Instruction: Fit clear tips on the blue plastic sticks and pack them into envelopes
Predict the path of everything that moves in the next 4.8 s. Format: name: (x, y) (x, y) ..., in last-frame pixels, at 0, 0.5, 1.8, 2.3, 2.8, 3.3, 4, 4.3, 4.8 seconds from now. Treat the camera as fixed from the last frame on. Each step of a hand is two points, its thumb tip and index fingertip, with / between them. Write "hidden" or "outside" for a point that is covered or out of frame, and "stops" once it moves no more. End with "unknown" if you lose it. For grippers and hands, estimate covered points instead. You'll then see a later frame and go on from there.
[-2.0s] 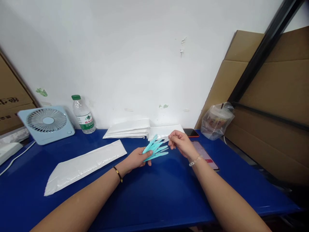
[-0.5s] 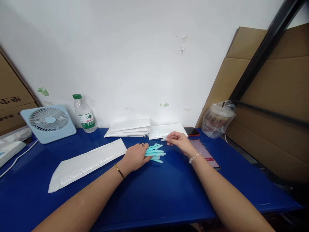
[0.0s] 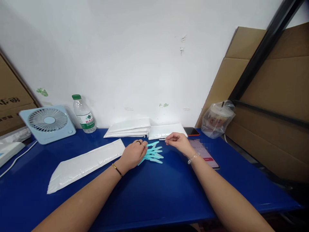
bunch of blue plastic sticks: (152, 154) (152, 154) (151, 159) (154, 155) (160, 150) (166, 144) (169, 144) (173, 145) (176, 143)
white padded envelope: (87, 164) (87, 164) (87, 164) (87, 164) (87, 164) (87, 168) (139, 137) (143, 151) (135, 173)
left hand: (148, 147)/(146, 149) (148, 147)/(146, 150) (148, 163)/(149, 157) (154, 159)/(151, 156) (162, 163)/(160, 136) (117, 151)/(114, 142) (120, 126)/(103, 116) (143, 158)/(152, 138) (142, 162)/(142, 142)
right hand: (166, 142)/(167, 140) (165, 142)/(164, 141) (156, 162)/(153, 157) (158, 144)/(153, 136) (150, 147)/(146, 141) (159, 139)/(159, 140) (158, 145)/(168, 147) (164, 146)/(175, 149) (167, 138)/(166, 139)

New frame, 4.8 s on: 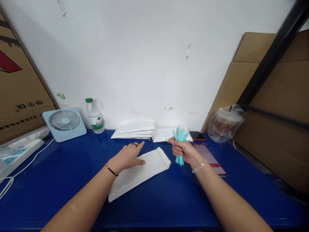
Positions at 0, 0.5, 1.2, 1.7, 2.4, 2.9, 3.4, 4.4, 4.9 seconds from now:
bunch of blue plastic sticks: (180, 146) (177, 144) (178, 140) (168, 105) hidden hidden hidden hidden hidden
white padded envelope: (140, 172) (145, 163) (153, 158) (154, 139) (148, 135) (170, 134) (171, 131) stops
white padded envelope: (135, 126) (135, 126) (135, 126) (135, 126) (135, 126) (135, 126) (135, 126) (145, 140) (144, 130)
left hand: (147, 163)/(147, 143) (150, 170)/(153, 155) (157, 163)/(159, 150) (156, 163)/(147, 131) (157, 156)/(152, 137) (141, 137)/(153, 138) (135, 135)/(143, 137) (134, 132)/(142, 128) (143, 121)/(141, 115)
right hand: (171, 140)/(171, 142) (176, 134)/(176, 139) (174, 133)/(168, 140) (158, 104)/(159, 115) (157, 125)/(160, 102) (183, 119)/(185, 123) (179, 124)/(181, 123) (159, 146)/(158, 144) (161, 143)/(157, 147)

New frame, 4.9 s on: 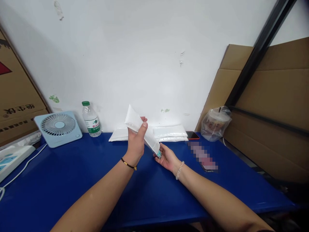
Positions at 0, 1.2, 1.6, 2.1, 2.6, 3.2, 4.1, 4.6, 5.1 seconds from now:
white padded envelope: (143, 131) (114, 163) stops
blue plastic stick: hidden hidden (159, 158) (158, 150) (155, 149) (157, 149) hidden hidden hidden
blue plastic stick: hidden hidden (168, 164) (168, 164) (172, 161) (155, 149) (158, 150) hidden hidden
blue plastic stick: hidden hidden hidden (158, 158) (158, 158) (158, 158) (158, 158) (159, 157) (156, 152)
left hand: (145, 123)/(142, 118) (146, 167)/(146, 148) (155, 160)/(153, 161) (149, 149)/(149, 152) (150, 150)/(150, 146) (152, 148)/(152, 149) (154, 151)/(153, 152) (156, 158)/(153, 156) (153, 153)/(151, 153)
right hand: (159, 143)/(156, 147) (161, 149)/(164, 153) (169, 157)/(168, 158) (169, 150)/(169, 152) (180, 157)/(178, 154) (169, 149)/(169, 149) (169, 150)/(169, 150) (164, 158)/(165, 156) (168, 153)/(170, 152)

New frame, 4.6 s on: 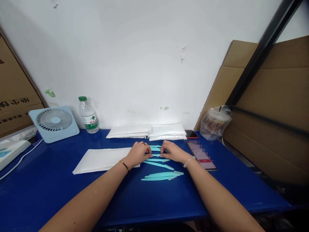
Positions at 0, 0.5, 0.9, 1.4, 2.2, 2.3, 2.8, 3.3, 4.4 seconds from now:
blue plastic stick: (158, 164) (158, 164) (158, 164) (160, 164) (157, 154) (157, 154) hidden hidden hidden
blue plastic stick: (159, 175) (159, 175) (159, 175) (159, 175) (161, 174) (162, 170) (154, 153) hidden hidden
blue plastic stick: (168, 174) (168, 174) (168, 174) (168, 174) (168, 174) (168, 174) (168, 174) (159, 155) hidden
blue plastic stick: (158, 179) (158, 179) (158, 179) (158, 179) (158, 179) (158, 179) (158, 179) (158, 179) (156, 157)
left hand: (153, 156)/(150, 154) (150, 151)/(148, 151) (154, 157)/(151, 157) (156, 164)/(152, 160) (159, 173)/(155, 167) (159, 173)/(155, 169) (152, 155)/(149, 153) (153, 157)/(153, 160) (150, 159)/(147, 159)
right hand: (161, 156)/(162, 154) (166, 152)/(167, 151) (165, 160)/(167, 158) (170, 170)/(171, 165) (176, 177)/(174, 172) (173, 174)/(173, 171) (170, 160)/(171, 157) (168, 159)/(168, 158) (169, 154)/(170, 154)

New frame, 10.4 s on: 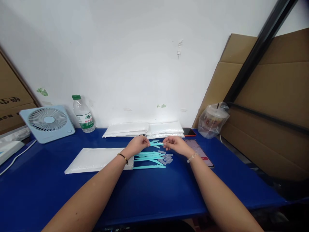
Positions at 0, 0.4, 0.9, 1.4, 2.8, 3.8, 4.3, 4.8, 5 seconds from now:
blue plastic stick: hidden hidden hidden hidden hidden (153, 155) (155, 156) (153, 144) (152, 143)
clear plastic tip: hidden hidden hidden hidden hidden hidden (166, 156) (166, 140) (165, 139)
left hand: (150, 145)/(148, 146) (152, 149)/(153, 142) (149, 148)/(148, 145) (146, 144)/(148, 143) (150, 144)/(150, 147) (149, 154)/(147, 152) (150, 157)/(147, 156) (148, 147)/(145, 149) (149, 145)/(145, 147)
right hand: (164, 144)/(164, 144) (162, 146)/(162, 146) (162, 150)/(164, 150) (163, 148)/(164, 149) (161, 147)/(160, 147) (164, 149)/(164, 148) (169, 158)/(168, 157) (167, 141)/(167, 140) (167, 137)/(168, 139)

